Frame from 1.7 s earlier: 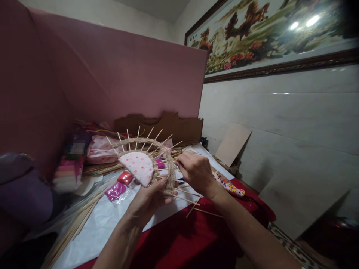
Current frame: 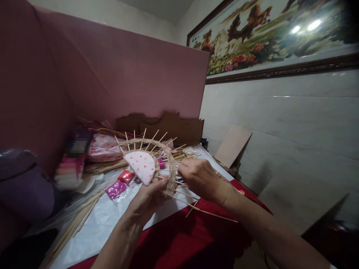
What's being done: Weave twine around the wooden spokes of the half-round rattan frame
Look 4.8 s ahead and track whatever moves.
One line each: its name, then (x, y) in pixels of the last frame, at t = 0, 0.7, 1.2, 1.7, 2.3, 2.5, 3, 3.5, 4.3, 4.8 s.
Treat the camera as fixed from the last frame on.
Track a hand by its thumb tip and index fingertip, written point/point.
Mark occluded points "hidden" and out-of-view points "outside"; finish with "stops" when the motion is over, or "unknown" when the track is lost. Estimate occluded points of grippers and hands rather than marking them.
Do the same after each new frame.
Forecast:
half-round rattan frame with wooden spokes: (151, 164) (152, 164) (151, 164) (155, 164) (157, 164) (158, 164) (164, 165) (167, 167) (169, 170) (170, 171)
strand of jute twine: (177, 169) (181, 161) (191, 166) (182, 170) (188, 157) (193, 156) (193, 154) (193, 152) (197, 156) (194, 159)
left hand: (169, 181)/(172, 175) (170, 181)/(171, 177) (167, 180)/(169, 176) (169, 183)/(171, 178) (171, 186)/(174, 182) (171, 186)/(174, 183) (174, 192)/(176, 189) (174, 195)/(177, 194) (171, 197)/(175, 195) (171, 199)/(175, 198)
right hand: (182, 170)/(183, 174) (181, 163)/(186, 164) (193, 164)/(195, 167) (181, 169)/(182, 172) (191, 158)/(190, 162) (196, 157)/(196, 158) (194, 159)/(197, 160) (193, 154)/(196, 156) (200, 157)/(200, 158) (194, 157)/(193, 161)

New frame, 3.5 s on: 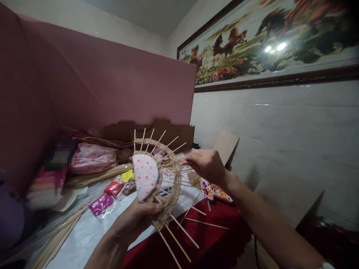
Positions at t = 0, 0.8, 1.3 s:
strand of jute twine: (183, 160) (187, 164) (184, 167)
right hand: (183, 162)/(186, 163) (190, 165)/(190, 166) (183, 166)/(184, 169)

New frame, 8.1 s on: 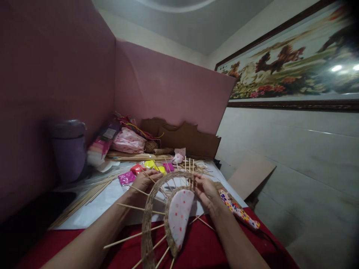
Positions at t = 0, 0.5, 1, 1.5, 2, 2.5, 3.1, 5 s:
half-round rattan frame with wooden spokes: (171, 213) (171, 216) (172, 215) (172, 211) (171, 205) (175, 209) (178, 204) (251, 206)
strand of jute twine: (157, 176) (162, 177) (164, 176) (164, 174) (154, 175) (149, 172) (145, 159) (165, 204)
left hand: (166, 174)/(162, 177) (168, 176)/(165, 179) (169, 176)/(167, 179) (168, 176)/(167, 176) (158, 179)/(155, 181) (148, 176)/(143, 180) (145, 161)/(141, 166) (155, 154)/(150, 152)
right hand: (193, 172)/(192, 173) (170, 189)/(168, 178) (171, 187)/(167, 178) (172, 183)/(166, 173) (168, 180)/(161, 172) (173, 182)/(166, 174) (177, 177)/(171, 168) (249, 172)/(243, 157)

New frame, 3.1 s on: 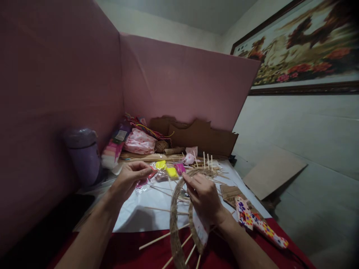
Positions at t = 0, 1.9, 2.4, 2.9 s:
half-round rattan frame with wooden spokes: (191, 213) (282, 234) (264, 206) (258, 201)
strand of jute twine: (154, 170) (177, 214) (209, 200) (209, 200)
slim spool of jute twine: (174, 150) (168, 152) (169, 142) (173, 150)
left hand: (155, 169)/(151, 174) (166, 156)/(161, 154) (164, 138)/(166, 144) (169, 143)/(170, 145)
right hand: (189, 183)/(183, 173) (281, 190)/(271, 169) (263, 187)/(256, 167) (258, 187)/(251, 169)

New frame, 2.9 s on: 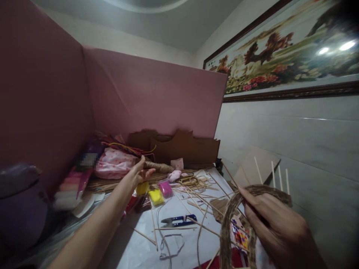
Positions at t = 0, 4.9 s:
half-round rattan frame with wooden spokes: (252, 230) outside
strand of jute twine: (199, 235) (149, 125)
left hand: (152, 160)/(153, 162) (153, 82)/(156, 87)
right hand: (249, 209)/(238, 188) (282, 268)/(263, 236)

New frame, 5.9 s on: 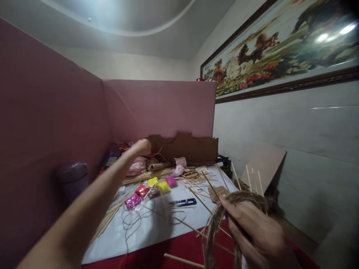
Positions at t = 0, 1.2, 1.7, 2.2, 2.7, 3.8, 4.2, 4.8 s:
half-round rattan frame with wooden spokes: (234, 233) (223, 215) (186, 227) (183, 210) (189, 215) (192, 209) (193, 207) (186, 217)
strand of jute twine: hidden (144, 203) (121, 251) (159, 197) (165, 216) (158, 209) (155, 210) (158, 210)
right hand: (234, 219)/(219, 200) (222, 206)/(210, 191) (181, 199)/(173, 188) (178, 181)/(173, 173) (184, 186)/(178, 178) (189, 180)/(182, 173) (190, 178)/(184, 171) (182, 186)/(176, 178)

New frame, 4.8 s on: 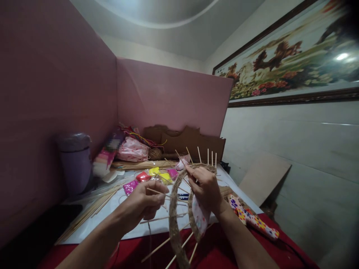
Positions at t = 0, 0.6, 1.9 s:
strand of jute twine: (163, 196) (166, 198) (166, 207)

